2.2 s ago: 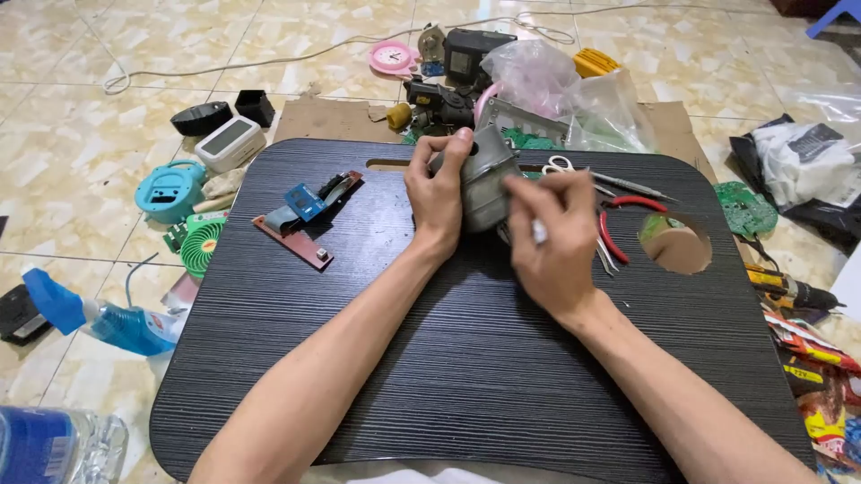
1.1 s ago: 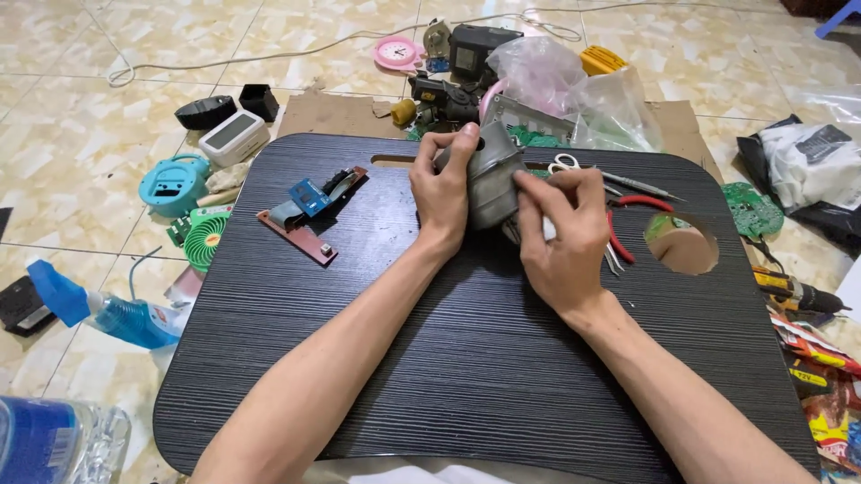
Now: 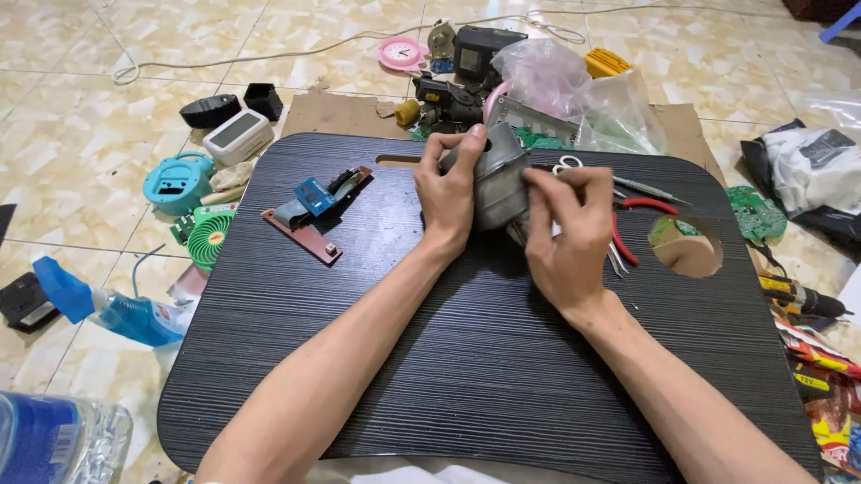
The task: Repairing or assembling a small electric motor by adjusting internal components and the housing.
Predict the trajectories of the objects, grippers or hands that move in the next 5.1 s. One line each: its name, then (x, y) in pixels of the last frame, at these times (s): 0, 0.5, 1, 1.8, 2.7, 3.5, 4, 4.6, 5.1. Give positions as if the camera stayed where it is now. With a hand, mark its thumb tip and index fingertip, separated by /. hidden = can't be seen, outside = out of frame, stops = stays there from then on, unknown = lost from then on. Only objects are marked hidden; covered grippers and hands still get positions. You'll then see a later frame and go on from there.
white cotton wad: (553, 229) (547, 230) (551, 228) hidden (552, 227) (543, 230) (551, 225) (547, 228) (532, 234)
right hand: (539, 184)/(522, 171) (529, 190)/(513, 173) (532, 185)/(518, 171) (514, 199)/(500, 184) (531, 186)/(519, 174) (525, 188)/(509, 174) (536, 177)/(522, 168) (534, 182)/(520, 170) (556, 175)/(542, 169)

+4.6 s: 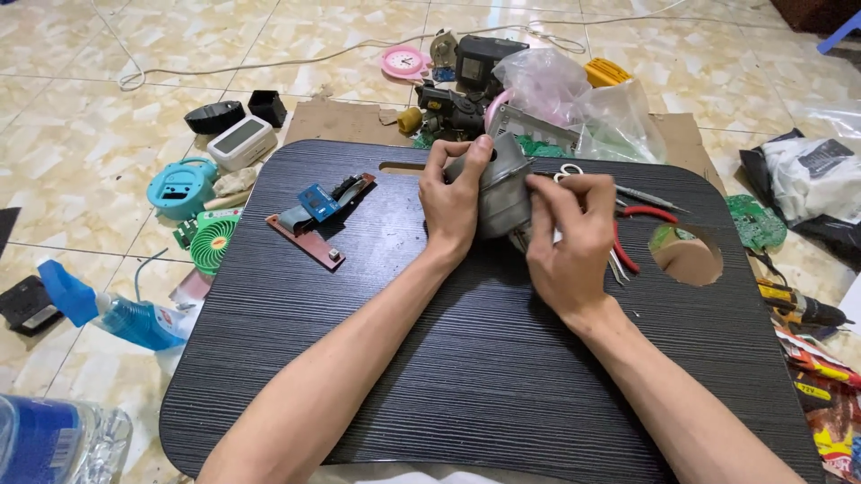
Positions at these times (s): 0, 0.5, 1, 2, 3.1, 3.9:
grey metal electric motor: (500, 187) (502, 186) (498, 182) (497, 167) (493, 183) (495, 184)
white cotton wad: (552, 235) (537, 241) (539, 234) (508, 184) (538, 221) (540, 246)
small dark sandpaper scrap: hidden (543, 176) (521, 187) (470, 210) (552, 190) hidden
left hand: (497, 140)/(482, 150) (490, 137)/(480, 153) (484, 132)/(478, 150) (483, 139)/(478, 154) (479, 129)/(475, 148) (495, 135)/(485, 144)
right hand: (539, 190)/(525, 177) (560, 182)/(547, 177) (547, 237)/(541, 218) (487, 213)/(462, 217) (566, 184)/(550, 167) (518, 202)/(509, 188)

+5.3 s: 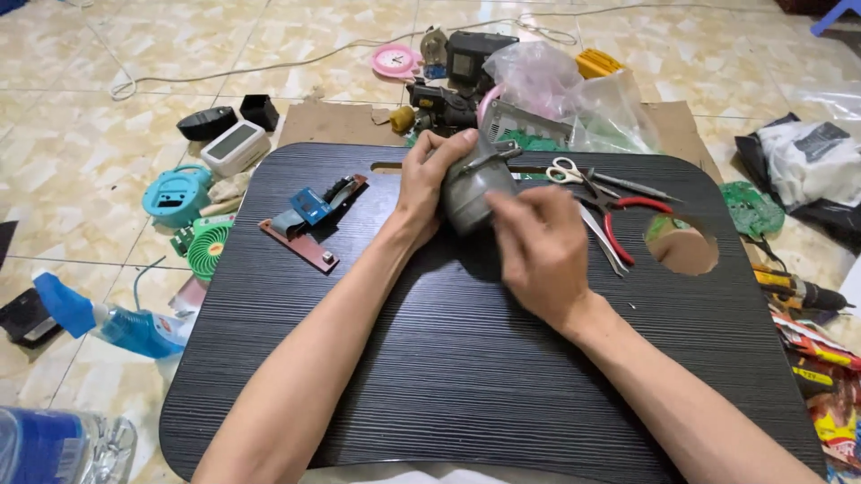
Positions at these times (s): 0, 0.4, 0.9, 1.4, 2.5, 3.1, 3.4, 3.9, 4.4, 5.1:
grey metal electric motor: (475, 184) (474, 184) (472, 183) (468, 182) (470, 185) (474, 190) (461, 199) (451, 200) (454, 199) (471, 181)
white cotton wad: hidden hidden hidden hidden (532, 231) (518, 220) (519, 227) (514, 231) (515, 230) (453, 170)
small dark sandpaper scrap: hidden hidden hidden hidden hidden (519, 180) (543, 176) (519, 195) hidden hidden
left hand: (480, 133)/(462, 151) (471, 134)/(455, 147) (471, 136)/(455, 147) (471, 136)/(452, 148) (466, 139)/(449, 152) (471, 142)/(454, 155) (459, 148)/(452, 162) (461, 146)/(463, 157) (452, 143)/(454, 164) (428, 143)/(438, 164)
right hand: (500, 212)/(486, 196) (492, 215)/(476, 199) (481, 220)/(468, 202) (496, 204)/(482, 186) (513, 194)/(498, 180) (535, 185)/(520, 179) (552, 181)/(539, 175) (529, 197)/(511, 188) (542, 227)/(527, 224) (457, 185)/(468, 183)

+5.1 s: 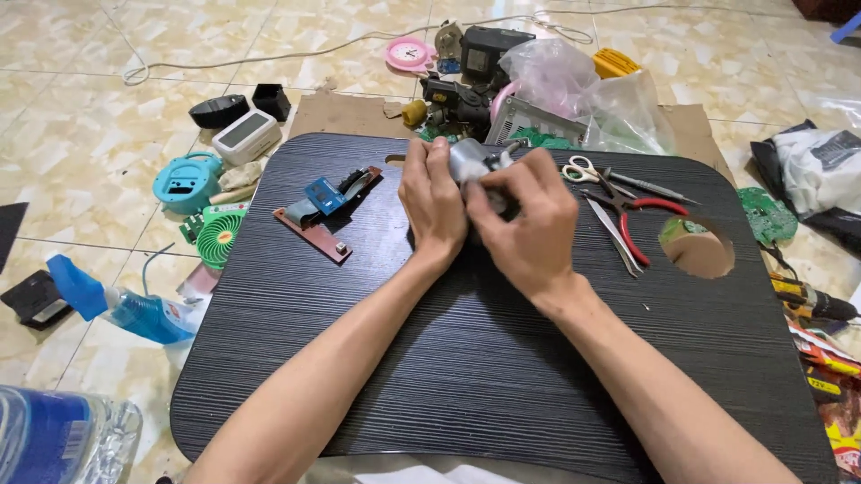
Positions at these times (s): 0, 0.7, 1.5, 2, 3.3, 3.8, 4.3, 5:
white cotton wad: (468, 165) (546, 196) (530, 203) (527, 203) (526, 189) (403, 156) (416, 180) (424, 185)
small dark sandpaper scrap: hidden hidden (553, 189) (557, 197) hidden (544, 199) (535, 201) (530, 189)
left hand: (444, 137)/(452, 159) (458, 139)/(450, 139) (500, 213)/(451, 116) (500, 196)/(456, 126) (515, 213)/(516, 190) (401, 157)/(390, 140) (450, 165)/(443, 164) (478, 178)/(439, 169)
right hand: (473, 180)/(484, 178) (550, 200)/(559, 198) (552, 212)/(546, 205) (531, 211)/(545, 177) (527, 196)/(532, 172) (531, 200)/(536, 166) (527, 208)/(533, 186) (533, 199)/(538, 190)

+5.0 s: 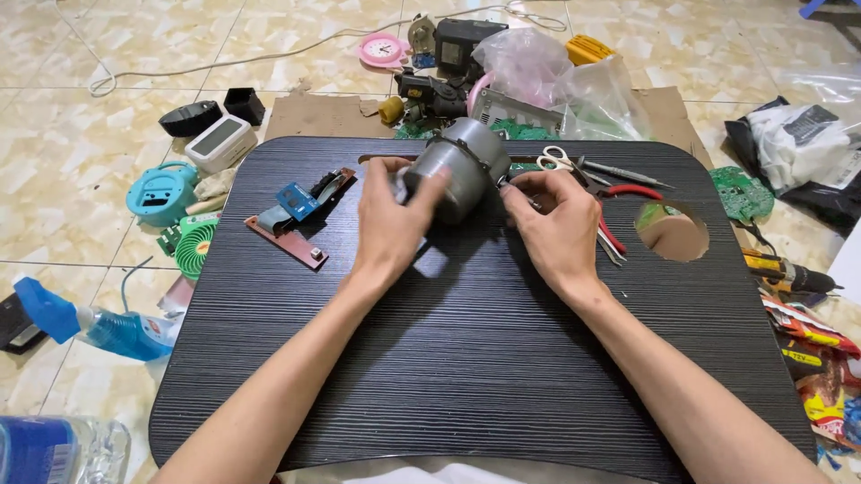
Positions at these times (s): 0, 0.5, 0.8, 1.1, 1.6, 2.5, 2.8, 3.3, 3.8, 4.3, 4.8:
white cotton wad: (400, 186) (401, 171) (404, 157) (412, 149) (419, 141) (405, 140) stops
small dark sandpaper scrap: (506, 184) (499, 190) (491, 199) (489, 202) (489, 216) (479, 213) (469, 207) stops
left hand: (452, 177)/(415, 169) (471, 184)/(406, 147) (457, 153)/(408, 130) (484, 160)/(414, 121) (471, 150)/(434, 119) (465, 136)/(420, 121) (462, 138)/(425, 122) (455, 139)/(427, 120) (456, 142)/(427, 120) (460, 145)/(428, 119) (461, 129)/(431, 118)
right hand: (509, 194)/(514, 185) (502, 201)/(505, 198) (488, 210)/(494, 206) (489, 211)/(496, 211) (493, 219)/(501, 220) (487, 223)/(478, 207) (492, 223)/(470, 218) (483, 238)/(469, 228) (481, 227)/(464, 222) (479, 231)/(463, 223) (478, 236)/(464, 226)

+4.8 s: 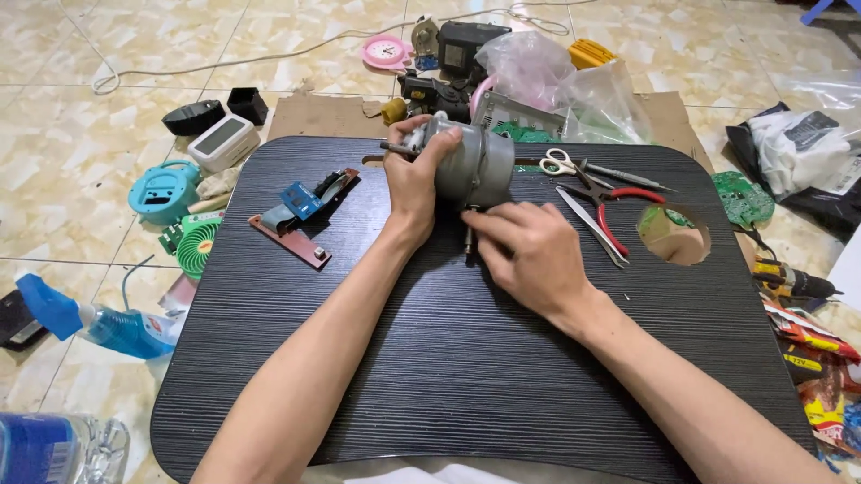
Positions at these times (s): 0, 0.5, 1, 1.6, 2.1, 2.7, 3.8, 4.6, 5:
small dark sandpaper scrap: (472, 208) (472, 210) (474, 209) hidden hidden (470, 206) (469, 248) (469, 236) (470, 237)
left hand: (465, 129)/(435, 118) (461, 127)/(434, 117) (459, 127)/(433, 119) (455, 118)/(430, 117) stops
right hand: (481, 236)/(467, 226) (483, 234)/(465, 225) (487, 233)/(468, 222) (486, 251)/(467, 245) (492, 239)/(476, 232) (492, 228)/(474, 220) (484, 252)/(469, 247) (480, 246)/(468, 228) (484, 239)/(464, 224)

